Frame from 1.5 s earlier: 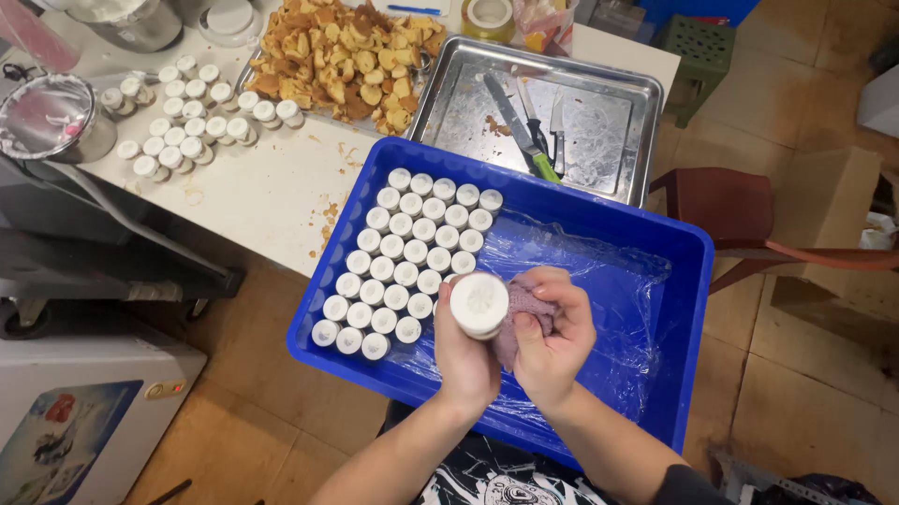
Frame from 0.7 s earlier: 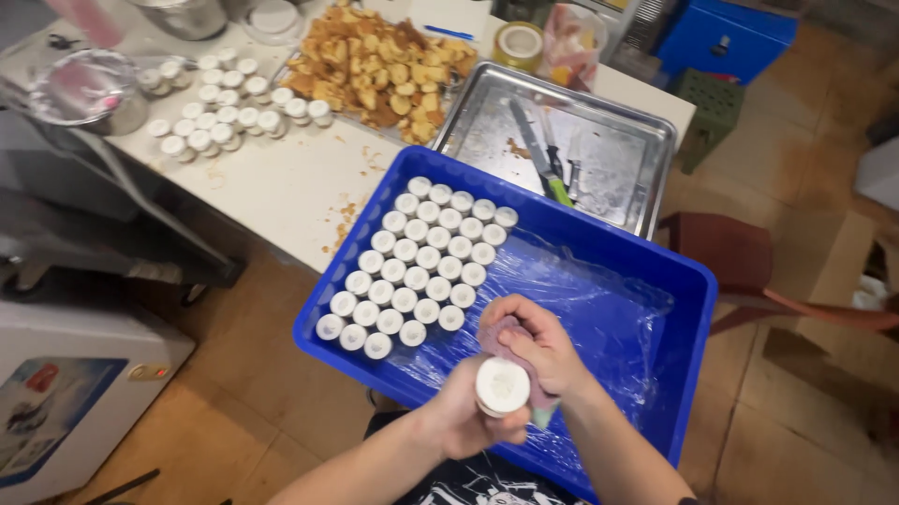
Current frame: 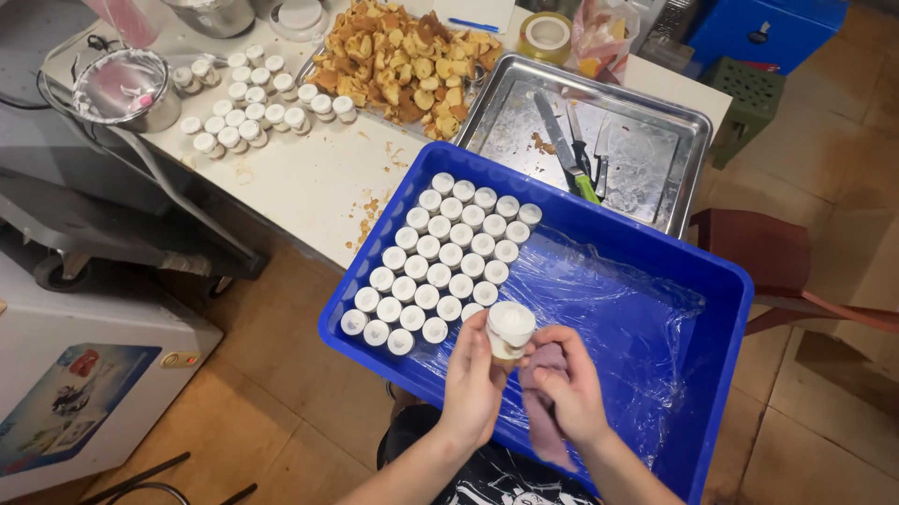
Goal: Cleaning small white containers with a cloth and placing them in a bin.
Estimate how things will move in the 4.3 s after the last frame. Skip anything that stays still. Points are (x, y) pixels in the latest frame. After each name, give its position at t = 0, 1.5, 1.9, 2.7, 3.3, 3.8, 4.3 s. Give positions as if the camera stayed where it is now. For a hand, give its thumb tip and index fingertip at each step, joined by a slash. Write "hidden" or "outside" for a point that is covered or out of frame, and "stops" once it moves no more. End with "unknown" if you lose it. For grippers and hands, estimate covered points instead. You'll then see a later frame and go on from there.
purple and green cleaning cloth: (544, 400) (513, 424) (496, 403) (528, 412) hidden hidden hidden
small white-lidded jar: (510, 328) (484, 361) (468, 345) (458, 331) stops
small white-lidded jar: (296, 119) (296, 119) (296, 119) (296, 119) (317, 104) (309, 118) (330, 189)
left hand: (475, 328)/(504, 318) (405, 388)/(401, 363) (378, 382)/(376, 360) (362, 315)/(360, 299) (347, 128)/(318, 124) (337, 135)/(315, 137) (384, 228)/(371, 210)
right hand: (537, 371)/(537, 340) (481, 385)/(487, 355) (473, 364)/(480, 338) (500, 371)/(516, 361) (598, 394)/(599, 375) unknown

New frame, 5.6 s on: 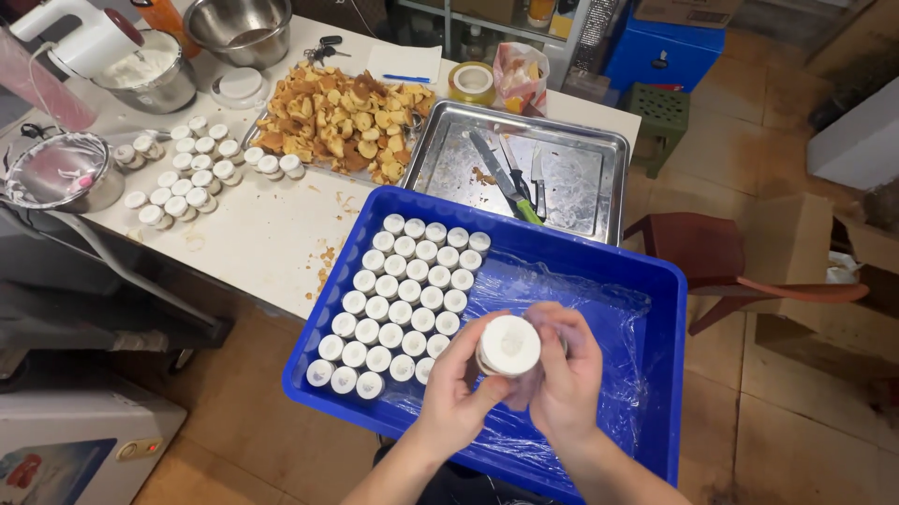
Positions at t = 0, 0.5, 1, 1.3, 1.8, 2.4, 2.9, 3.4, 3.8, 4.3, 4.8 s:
purple and green cleaning cloth: (531, 376) (528, 369) (521, 385) (516, 395) (495, 349) (512, 372) (501, 395) (499, 423) (480, 415) (430, 403) (449, 406)
small white-lidded jar: (507, 348) (478, 347) (481, 377) (471, 395) (480, 409) (480, 409) (469, 365) (462, 380) (454, 407) (409, 398) (401, 391)
left hand: (512, 388)/(505, 320) (431, 336)/(467, 328) (450, 331)/(477, 355) (465, 349)/(485, 377) (489, 380)/(509, 409) (480, 377)/(500, 401) (447, 346)/(473, 353) (420, 376)/(447, 364) (418, 416)/(424, 404) (324, 431)/(331, 424) (323, 430)/(331, 423)
right hand: (541, 332)/(539, 328) (514, 365)/(528, 357) (517, 366)/(519, 356) (510, 379)/(510, 368) (486, 352)/(490, 348) (497, 365)/(499, 357) (499, 376)/(503, 367) (481, 404)/(482, 373) (453, 429)/(452, 395) (417, 415)/(408, 383) (435, 415)/(433, 389)

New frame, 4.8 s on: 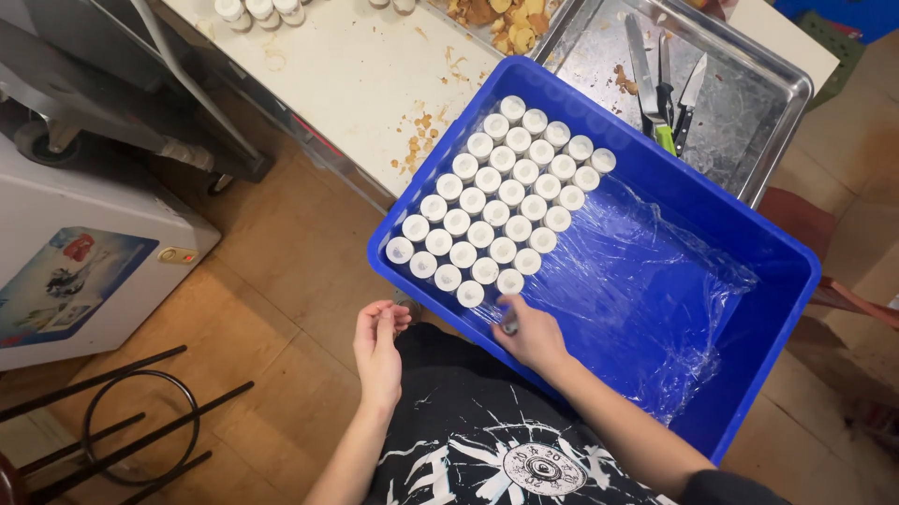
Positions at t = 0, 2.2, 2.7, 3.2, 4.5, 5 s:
purple and green cleaning cloth: (507, 323) (623, 327) (646, 419) (622, 399) (531, 328) (522, 339)
small white-lidded jar: (232, 11) (392, 263) (646, 454) (630, 415) (491, 352) (494, 412)
left hand: (386, 310)/(394, 305) (435, 269)/(411, 247) (627, 417)/(608, 371) (596, 402)/(582, 326) (464, 270)/(503, 298) (514, 330)/(529, 360)
right hand: (491, 327)/(495, 302) (645, 357)/(651, 361) (656, 399)/(668, 373) (611, 386)/(630, 377) (525, 307)/(533, 302) (506, 336)/(511, 326)

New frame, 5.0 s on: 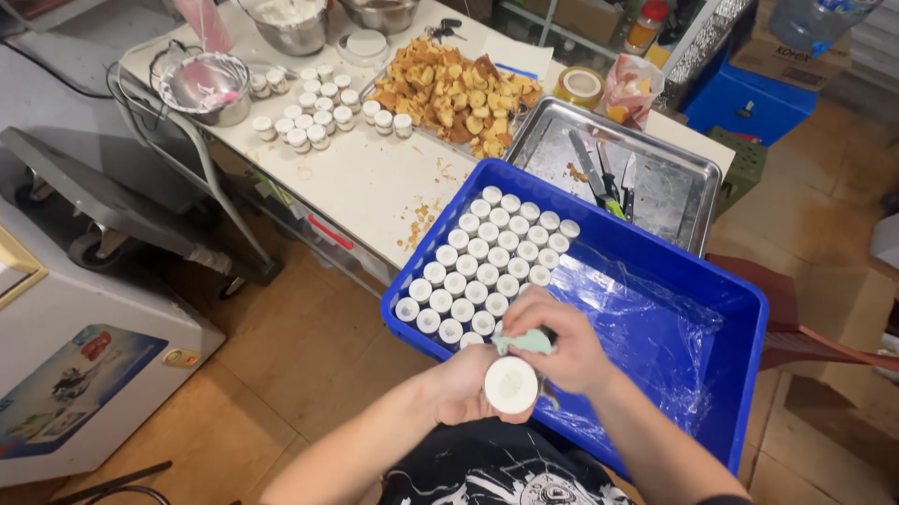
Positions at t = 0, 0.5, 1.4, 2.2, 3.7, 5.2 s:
purple and green cleaning cloth: (525, 344) (531, 346) (549, 419) (540, 369) (545, 414) (519, 395)
small white-lidded jar: (510, 386) (508, 376) (497, 330) (514, 334) (530, 378) (482, 359)
left hand: (518, 350)/(535, 373) (514, 335)/(524, 372) (460, 311)/(501, 317) (516, 358)/(499, 332) (519, 394)/(516, 360) (483, 446)/(484, 424)
right hand: (512, 345)/(514, 332) (521, 331)/(504, 320) (589, 338)/(577, 359) (542, 329)/(552, 328) (523, 400)/(525, 361) (512, 404)/(509, 376)

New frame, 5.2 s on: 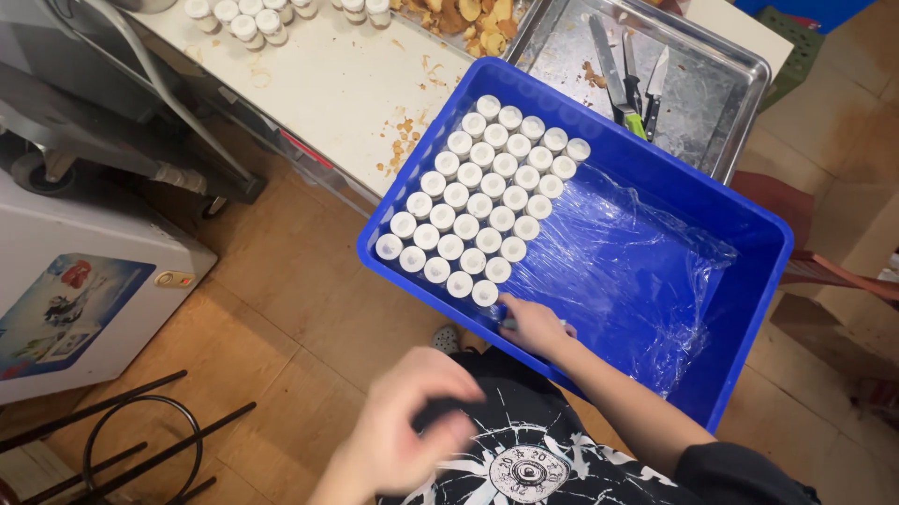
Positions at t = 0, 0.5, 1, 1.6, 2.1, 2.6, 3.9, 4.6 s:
purple and green cleaning cloth: (510, 323) hidden hidden hidden hidden hidden (636, 314) (628, 305)
small white-lidded jar: (271, 25) (271, 25) (271, 25) (271, 25) (301, 39) (313, 73) (592, 257) (623, 285)
right hand: (502, 331)/(500, 304) (520, 319)/(527, 301) (520, 320)/(523, 307) (599, 282)/(597, 287) unknown

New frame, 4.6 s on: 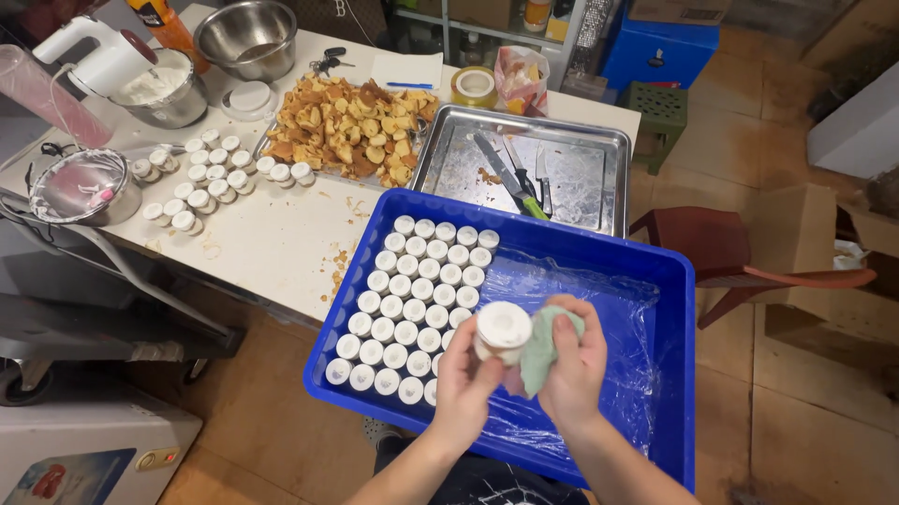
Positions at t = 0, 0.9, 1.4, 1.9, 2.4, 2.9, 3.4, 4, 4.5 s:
purple and green cleaning cloth: (542, 348) (531, 355) (522, 363) (502, 355) (538, 355) (522, 367) (547, 337) (520, 360) (520, 361)
small white-lidded jar: (501, 331) (498, 336) (488, 361) (490, 397) (473, 321) (494, 332) (509, 350) (475, 362) (464, 370)
left hand: (510, 363)/(504, 319) (460, 302)/(500, 321) (470, 319)/(494, 335) (506, 359)/(530, 381) (456, 327)/(479, 307) (486, 356)/(480, 325) (487, 375)/(490, 335) (442, 333)/(483, 340) (436, 338)/(475, 345)
right hand: (554, 320)/(553, 311) (533, 338)/(533, 330) (517, 338)/(514, 332) (486, 347)/(485, 339) (545, 320)/(543, 317) (511, 352)/(531, 349) (533, 321)/(546, 320) (516, 337)/(522, 332) (507, 340)/(518, 335)

